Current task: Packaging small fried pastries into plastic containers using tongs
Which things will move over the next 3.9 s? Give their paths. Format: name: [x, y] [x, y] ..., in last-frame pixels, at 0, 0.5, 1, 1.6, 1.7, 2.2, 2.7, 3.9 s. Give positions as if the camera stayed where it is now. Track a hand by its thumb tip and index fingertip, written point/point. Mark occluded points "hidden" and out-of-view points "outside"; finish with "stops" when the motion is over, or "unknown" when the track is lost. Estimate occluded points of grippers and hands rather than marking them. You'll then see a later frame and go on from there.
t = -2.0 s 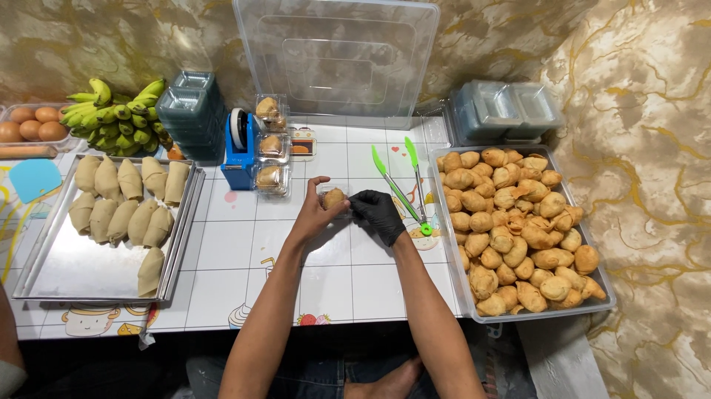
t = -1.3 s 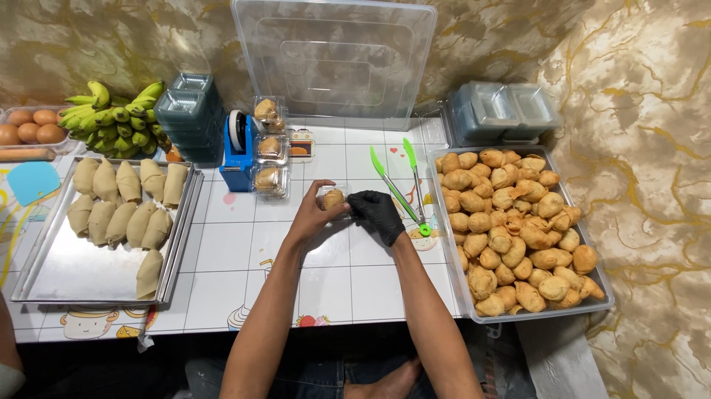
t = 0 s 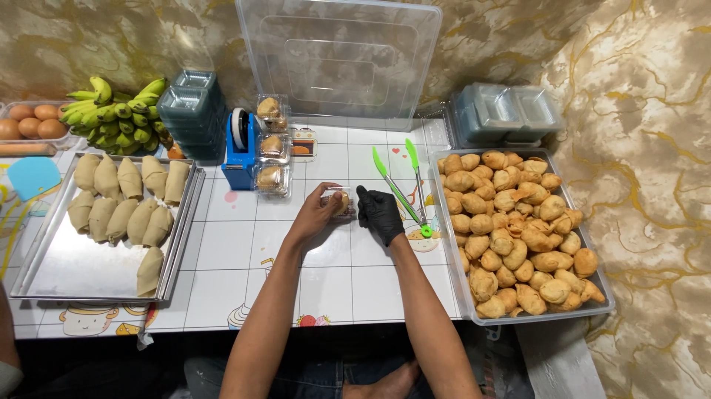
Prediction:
clear clamshell box with a pastry: [339, 204] [342, 204] [344, 194] [344, 191] [342, 190] [327, 173] [314, 178] [269, 136]
left hand: [344, 190]/[346, 187] [349, 199]/[342, 188] [339, 187]/[335, 183] [355, 203]/[336, 176] [351, 197]/[332, 183] [334, 179]/[317, 174] [326, 182]/[305, 176] [221, 185]/[235, 199]
right hand: [356, 187]/[359, 206] [358, 187]/[360, 196] [362, 190]/[367, 200] [361, 195]/[362, 195] [358, 194]/[359, 195] [354, 188]/[356, 186] [329, 185]/[332, 184] [277, 139]/[284, 139]

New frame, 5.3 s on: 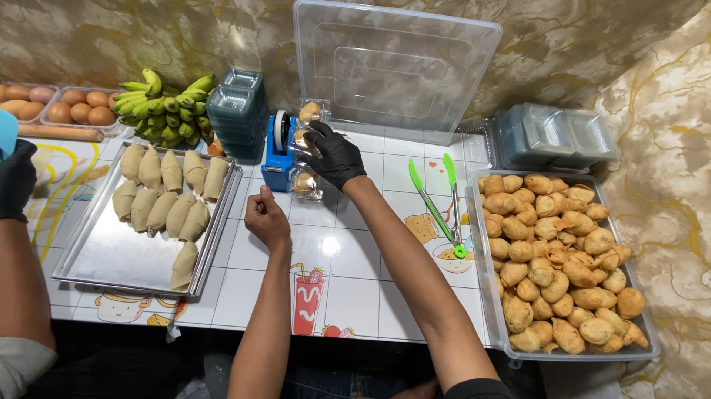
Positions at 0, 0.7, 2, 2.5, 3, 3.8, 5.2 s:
left hand: [262, 186]/[273, 201] [263, 186]/[273, 201] [262, 185]/[273, 199] [262, 185]/[273, 200] [262, 185]/[273, 200] [263, 183]/[273, 200] [273, 198]/[275, 195]
right hand: [304, 157]/[305, 139] [309, 154]/[299, 136] [311, 154]/[299, 134] [309, 154]/[298, 135] [308, 153]/[300, 137] [310, 153]/[302, 132] [364, 204]/[373, 180]

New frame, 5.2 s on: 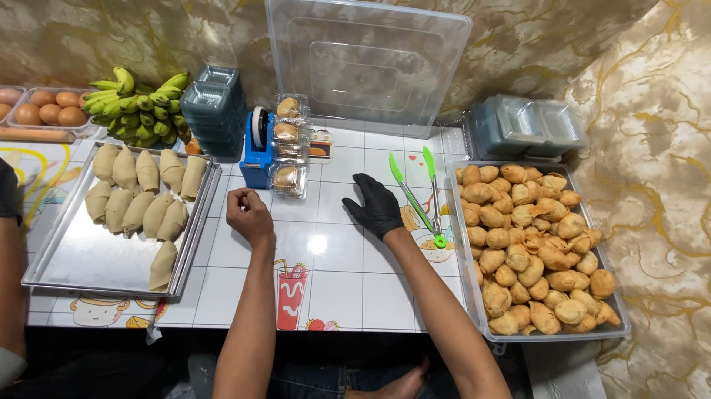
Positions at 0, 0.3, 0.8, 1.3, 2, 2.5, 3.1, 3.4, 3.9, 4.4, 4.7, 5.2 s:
small stack of nested plastic containers: [210, 91] [210, 91] [210, 91] [211, 88] [211, 84] [206, 79] [193, 69] [299, 97] [382, 175] [360, 181] [355, 169] [354, 168]
left hand: [252, 197]/[254, 194] [254, 194]/[255, 197] [249, 145]/[240, 147] [227, 113]/[203, 105] [222, 99]/[194, 88] [216, 90]/[187, 80] [202, 83]/[177, 79] [307, 135]/[276, 115] [377, 207]/[346, 175] [376, 207]/[359, 189] [372, 202]/[350, 172] [367, 200]/[347, 170]
right hand: [345, 200]/[353, 176] [358, 205]/[365, 187] [361, 202]/[366, 185] [360, 202]/[364, 186] [363, 198]/[366, 186] [366, 198]/[368, 185] [366, 199]/[368, 185] [365, 196]/[369, 184] [392, 174]/[387, 174] [371, 182]/[372, 176] [361, 178]/[363, 166] [360, 183]/[367, 168]

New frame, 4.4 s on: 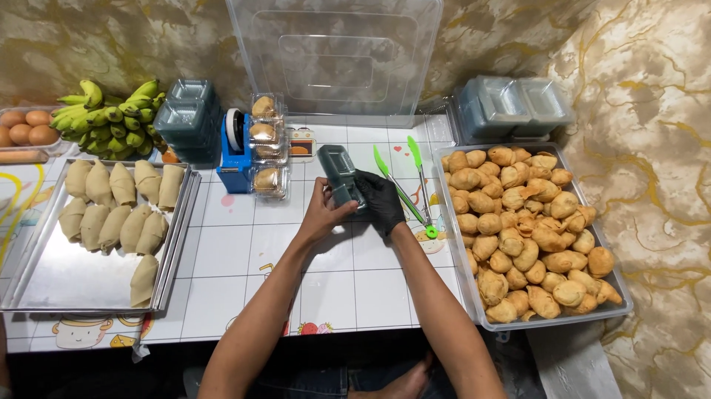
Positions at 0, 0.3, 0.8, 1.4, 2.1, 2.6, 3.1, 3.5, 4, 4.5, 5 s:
left hand: [358, 203]/[339, 185] [353, 198]/[329, 170] [348, 196]/[326, 167] [352, 203]/[330, 168] [349, 202]/[329, 169] [343, 202]/[325, 168] [355, 199]/[328, 160] [351, 197]/[323, 155] [352, 201]/[329, 154] stops
right hand: [353, 178]/[354, 171] [341, 174]/[343, 162] [341, 180]/[347, 164] [344, 194]/[346, 185] [344, 189]/[345, 182] [345, 186]/[345, 181] [344, 196]/[345, 179] [344, 185]/[348, 173] [342, 192]/[342, 182] [341, 200]/[342, 190] [340, 199]/[341, 191]

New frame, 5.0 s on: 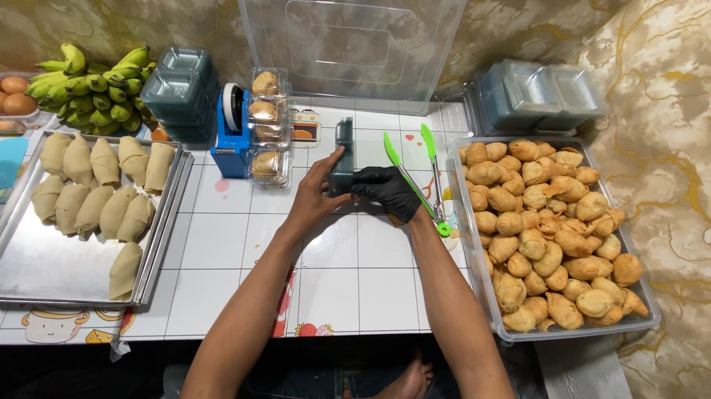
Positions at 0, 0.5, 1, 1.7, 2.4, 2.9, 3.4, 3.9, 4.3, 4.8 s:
small stack of nested plastic containers: [342, 156] [343, 157] [340, 156] [341, 156] [337, 156] [331, 150] [321, 138] [352, 166] [350, 166] [356, 169]
single empty clear clamshell container: hidden hidden hidden hidden [354, 159] [369, 148] [359, 172] hidden hidden hidden
left hand: [358, 199]/[341, 146] [360, 198]/[343, 146] [358, 196]/[338, 143] [356, 196]/[336, 143] [344, 186]/[330, 139] [340, 182]/[320, 136] [332, 174]/[301, 132] [334, 185]/[331, 152] [323, 178]/[329, 155] [341, 192]/[330, 167]
right hand: [347, 192]/[348, 184] [347, 189]/[349, 180] [347, 187]/[350, 176] [349, 183]/[351, 175] [353, 174]/[356, 163] [377, 157]/[377, 147] [350, 184]/[350, 175] [367, 161]/[382, 129] [368, 161]/[377, 145] [378, 164]/[395, 139]

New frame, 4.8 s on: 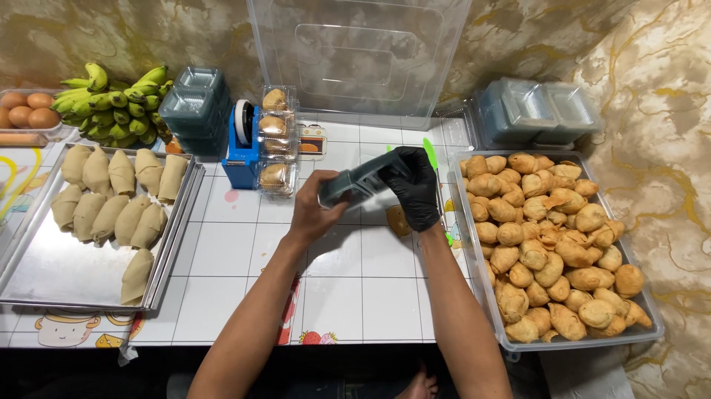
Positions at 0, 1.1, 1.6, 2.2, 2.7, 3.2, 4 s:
small stack of nested plastic containers: [361, 181] [351, 185] [355, 193] [382, 184] [374, 177] [359, 168] [186, 65]
left hand: [346, 203]/[336, 178] [337, 185]/[340, 187] [342, 190]/[344, 193] [362, 205]/[356, 187] [352, 189]/[344, 181] [337, 181]/[327, 175] [166, 75]/[159, 100]
right hand: [382, 176]/[399, 152] [356, 183]/[363, 162] [367, 172]/[368, 158] [395, 156]/[403, 153] [383, 177]/[390, 163] [410, 159]/[397, 153] [402, 163]/[395, 155]

